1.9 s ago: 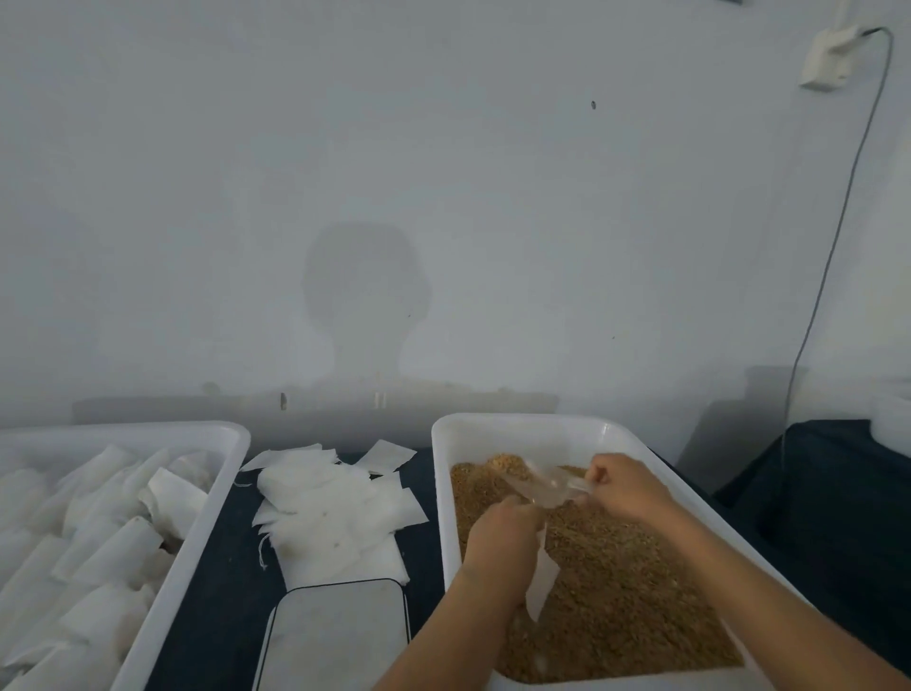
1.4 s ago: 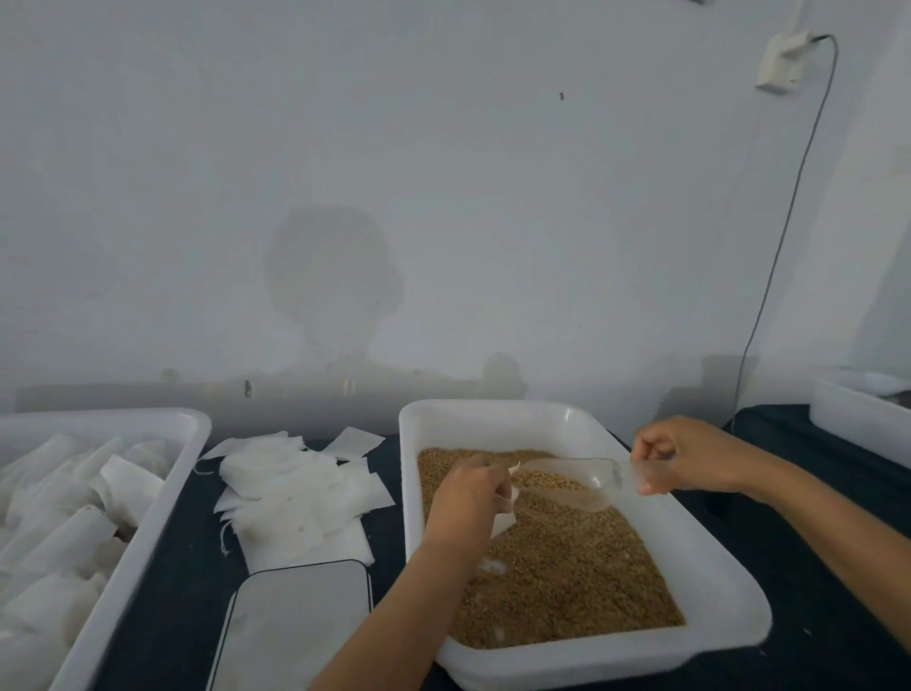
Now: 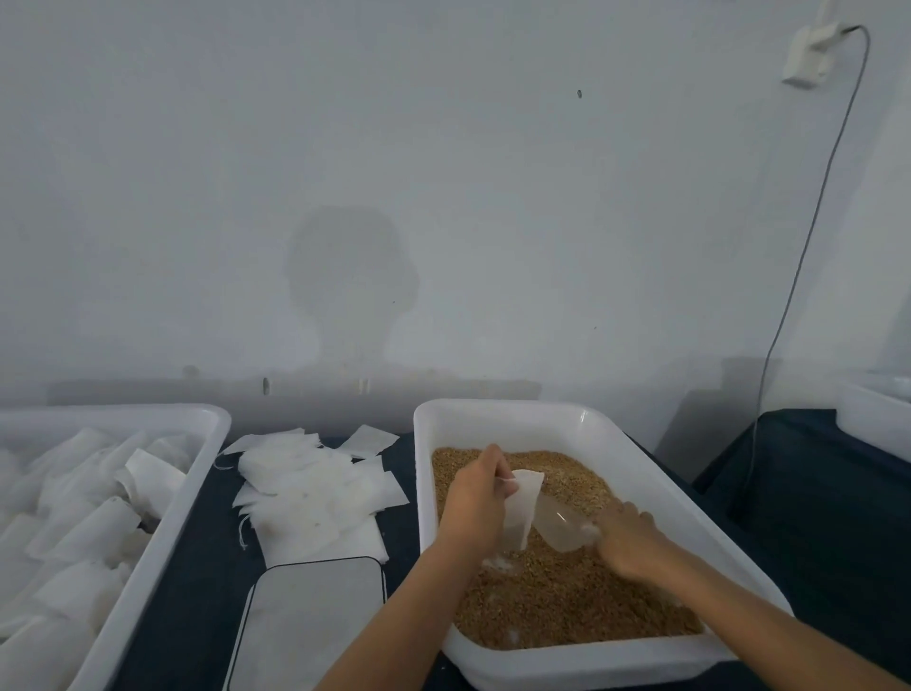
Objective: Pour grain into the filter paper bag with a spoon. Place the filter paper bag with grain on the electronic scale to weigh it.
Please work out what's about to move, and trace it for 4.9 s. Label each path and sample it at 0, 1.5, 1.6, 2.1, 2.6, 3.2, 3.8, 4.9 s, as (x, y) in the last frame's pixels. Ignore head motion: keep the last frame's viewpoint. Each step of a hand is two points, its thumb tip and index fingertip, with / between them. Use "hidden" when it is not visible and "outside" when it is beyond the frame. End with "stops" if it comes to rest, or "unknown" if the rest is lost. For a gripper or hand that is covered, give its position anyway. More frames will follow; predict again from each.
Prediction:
white filter paper bag: (520, 509) (324, 577) (324, 583) (320, 588) (320, 588) (326, 587) (298, 531) (133, 553)
left hand: (505, 477)/(506, 485) (308, 558)/(277, 593) (300, 563)/(282, 585) (240, 559)/(243, 554) (233, 568)/(243, 559) (311, 559)/(285, 525) (295, 520)/(281, 528) (132, 538)/(137, 516)
right hand: (594, 536)/(599, 512) (352, 542)/(355, 576) (344, 552)/(348, 580) (370, 561)/(363, 535) (374, 565)/(366, 536) (339, 547)/(337, 522) (317, 490)/(305, 472) (149, 531)/(167, 533)

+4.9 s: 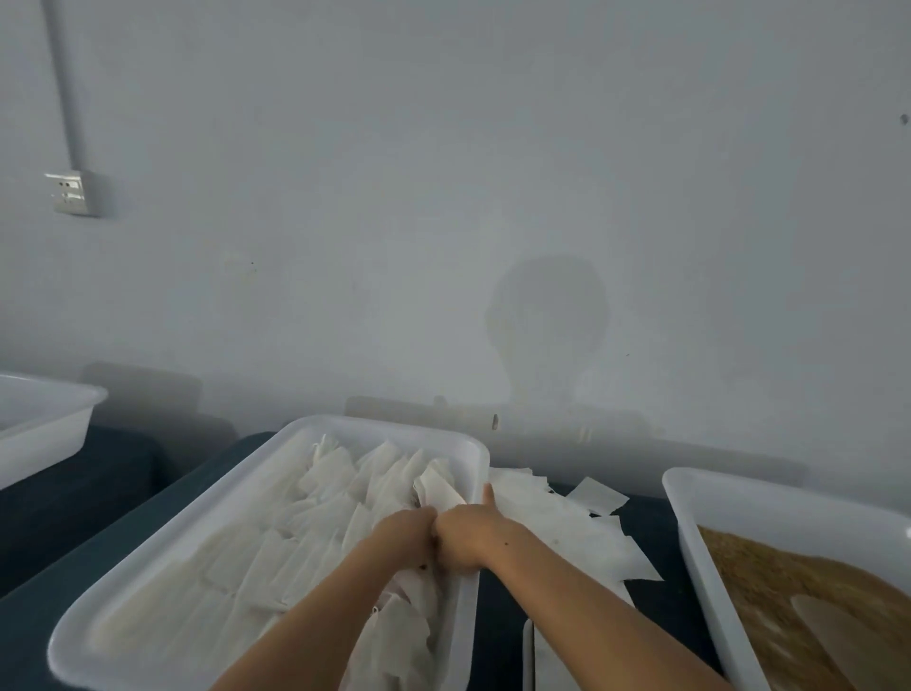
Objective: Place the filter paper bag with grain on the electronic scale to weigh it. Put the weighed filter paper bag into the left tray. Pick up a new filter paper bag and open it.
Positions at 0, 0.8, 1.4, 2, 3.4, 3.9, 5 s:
clear plastic scoop: (868, 658) (868, 658) (868, 658) (868, 658) (868, 658) (868, 658) outside
white filter paper bag: hidden (570, 541) (580, 524) (877, 575) (875, 686) (870, 681) (840, 631)
left hand: (428, 545)/(426, 526) (459, 474)/(462, 471) (472, 481)/(483, 478) (804, 504)/(813, 537) (886, 622)/(893, 651) (876, 640)/(880, 646) (864, 612)/(817, 594)
right hand: (448, 544)/(454, 549) (578, 550)/(592, 535) (584, 503)/(596, 519) outside (879, 621)/(881, 644) (874, 631)/(887, 657) outside

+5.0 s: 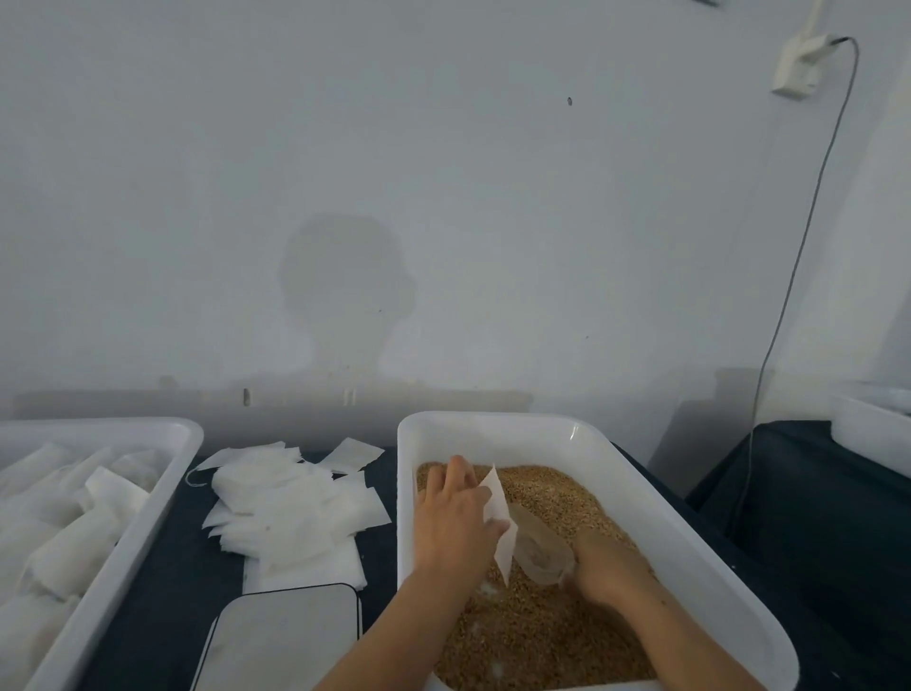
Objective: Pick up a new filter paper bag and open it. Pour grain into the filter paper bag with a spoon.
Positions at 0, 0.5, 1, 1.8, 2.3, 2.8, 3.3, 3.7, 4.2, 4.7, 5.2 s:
clear plastic scoop: (549, 558) (606, 519) (544, 512) (596, 517) (585, 516) (579, 500) (602, 550) (568, 560) stops
white filter paper bag: (500, 523) (507, 529) (503, 598) (503, 539) (502, 547) (504, 531) (483, 526) (483, 517) (397, 497) (281, 590) (290, 605)
left hand: (510, 503)/(488, 498) (512, 508)/(483, 512) (516, 517)/(501, 524) (499, 520)/(500, 517) (511, 537)/(508, 531) (501, 530)/(497, 521) (476, 479)/(472, 489) (464, 471)/(461, 482) (384, 440)/(377, 448) (265, 565)/(234, 590) (242, 578)/(242, 578)
right hand: (562, 569)/(564, 575) (625, 498)/(626, 504) (556, 498)/(567, 511) (619, 528)/(631, 530) (604, 508)/(610, 498) (603, 486)/(605, 470) (615, 545)/(641, 546) (584, 566)/(584, 565) (398, 488)/(392, 475) (309, 548)/(300, 586) (318, 587)/(304, 567)

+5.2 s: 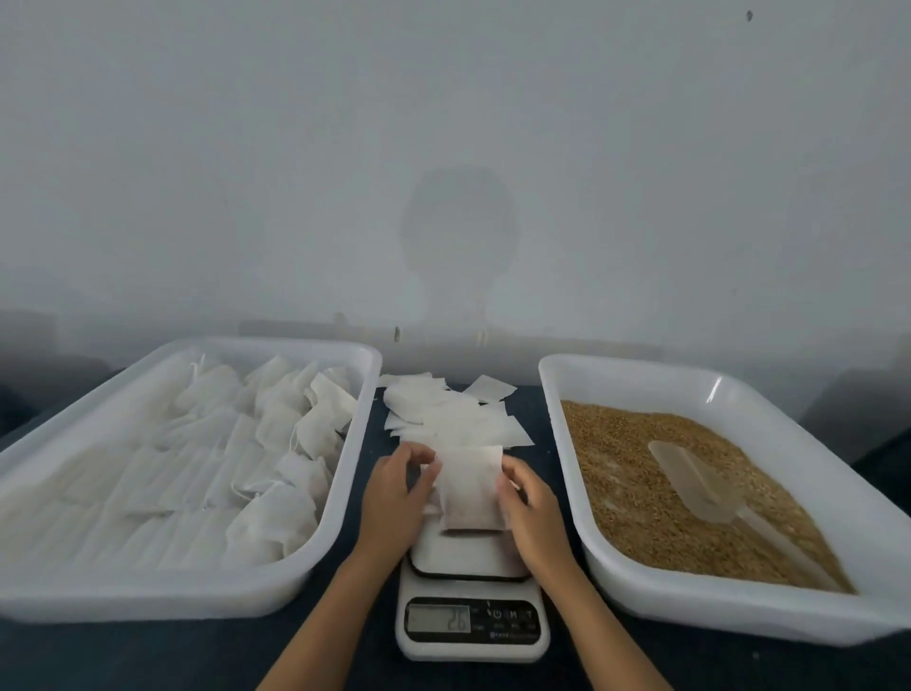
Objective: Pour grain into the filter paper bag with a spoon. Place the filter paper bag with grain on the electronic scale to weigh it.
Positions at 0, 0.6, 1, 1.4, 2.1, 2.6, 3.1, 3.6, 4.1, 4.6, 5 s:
clear plastic scoop: (717, 497) (717, 497) (717, 497) (717, 497) (717, 497) (717, 497) (717, 499) (730, 481) (664, 455) (764, 430) (765, 456)
white filter paper bag: (471, 489) (470, 491) (470, 491) (472, 489) (510, 422) (677, 482) (660, 510) (653, 525) (667, 511) (649, 496) (647, 497)
left hand: (436, 463)/(436, 462) (390, 461)/(399, 460) (394, 466)/(403, 462) (439, 455)/(449, 439) (488, 397)/(500, 399) (690, 454)/(680, 449) (680, 467)/(672, 464) (682, 495)/(676, 481) (671, 478)/(688, 476) (654, 474)/(665, 464) (655, 466)/(664, 462)
right hand: (494, 478)/(481, 461) (525, 477)/(515, 455) (520, 479)/(507, 460) (502, 476)/(497, 450) (517, 389)/(505, 387) (697, 452)/(696, 451) (725, 508)/(744, 512) (748, 475)/(761, 481) (679, 462)/(679, 462) (793, 448)/(806, 447) (816, 473)/(813, 459)

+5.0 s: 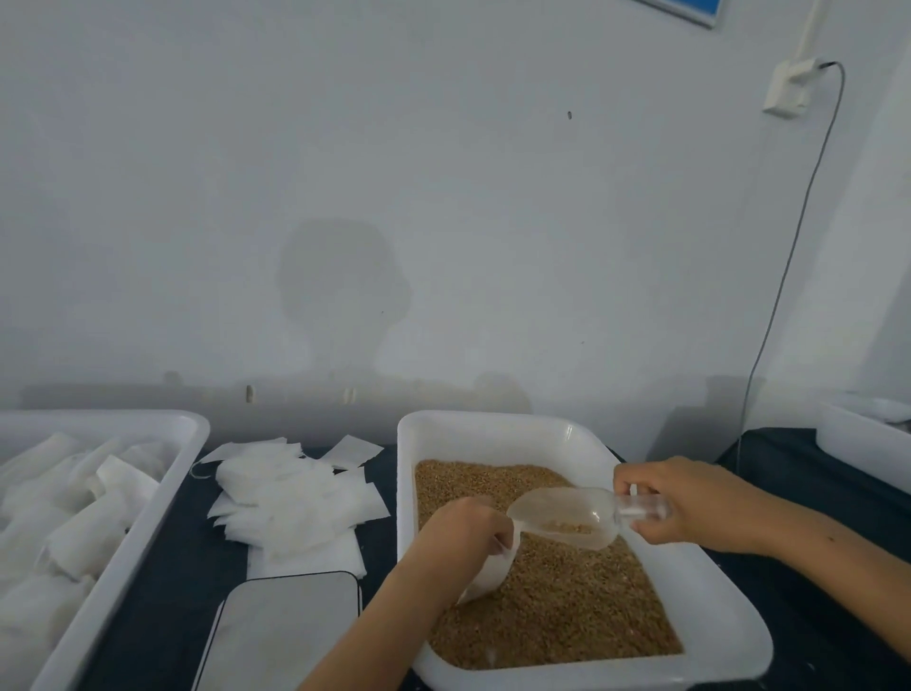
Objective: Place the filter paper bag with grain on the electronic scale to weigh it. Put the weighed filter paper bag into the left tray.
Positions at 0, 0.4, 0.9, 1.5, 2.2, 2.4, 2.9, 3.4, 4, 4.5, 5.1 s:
clear plastic scoop: (588, 514) (577, 500) (576, 517) (534, 552) (539, 532) (581, 482) (582, 463) (587, 452) (541, 565) stops
white filter paper bag: (492, 567) (491, 569) (493, 535) (311, 496) (421, 463) (460, 487) (491, 529) (490, 529) (301, 543) (297, 576) (300, 604)
left hand: (498, 532)/(508, 525) (504, 532)/(511, 526) (481, 494)/(494, 491) (287, 453)/(285, 464) (402, 426)/(406, 437) (454, 458)/(467, 463) (471, 502)/(501, 495) (475, 494)/(498, 487) (289, 491)/(284, 506) (274, 540)/(277, 544) (199, 576)/(203, 541)
right hand: (628, 528)/(623, 514) (617, 492)/(586, 471) (587, 526)/(596, 506) (546, 561)/(546, 565) (553, 546)/(559, 542) (616, 504)/(626, 502) (623, 467)/(610, 455) (629, 464)/(625, 449) (557, 588)/(556, 546) (305, 578)/(324, 543) (348, 564)/(348, 527)

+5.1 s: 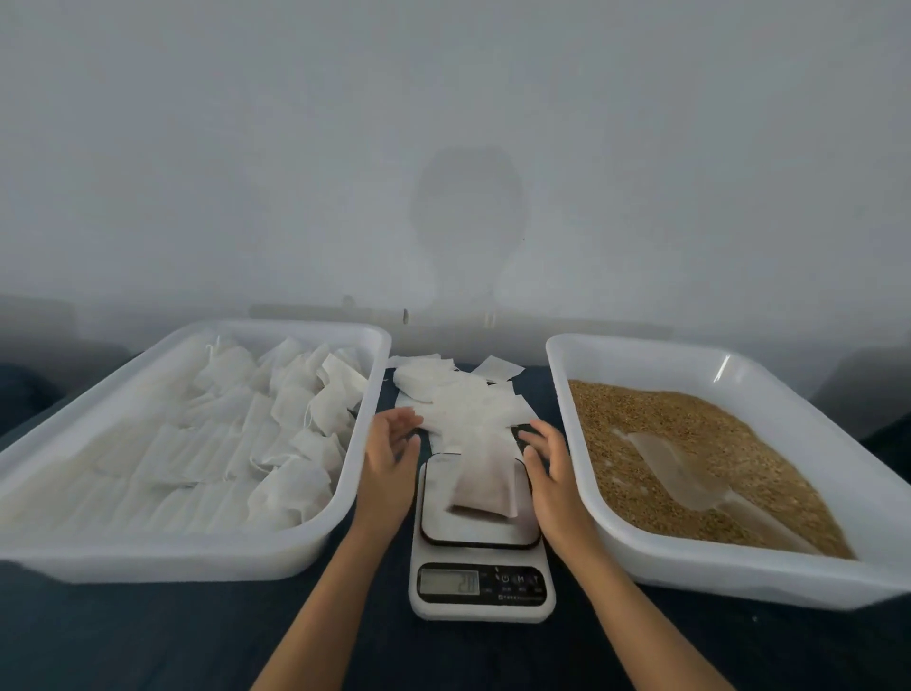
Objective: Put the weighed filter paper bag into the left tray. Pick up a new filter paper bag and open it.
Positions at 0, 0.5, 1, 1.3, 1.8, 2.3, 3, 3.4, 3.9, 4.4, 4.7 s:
white filter paper bag: (485, 474) (485, 474) (486, 473) (487, 470) (322, 362) (38, 471) (32, 483) (32, 483) (32, 483) hidden hidden
white filter paper bag: hidden hidden hidden hidden hidden hidden hidden (465, 402) (503, 343) (691, 418) (700, 454)
left hand: (413, 441)/(414, 416) (411, 443)/(418, 423) (473, 440)/(457, 421) (500, 445)/(462, 404) (336, 350)/(310, 346) (43, 448)/(14, 453) (263, 366)/(278, 356) (312, 383)/(321, 372) (385, 346)/(389, 343) (673, 379)/(661, 394) (699, 424)/(690, 434)
right hand: (524, 448)/(522, 420) (533, 453)/(533, 430) (507, 450)/(518, 429) (493, 446)/(505, 419) (334, 332)/(332, 312) (106, 459)/(79, 448) (398, 340)/(374, 339) (458, 423)/(494, 384) (517, 346)/(524, 361) (700, 417)/(684, 421) (713, 415)/(722, 437)

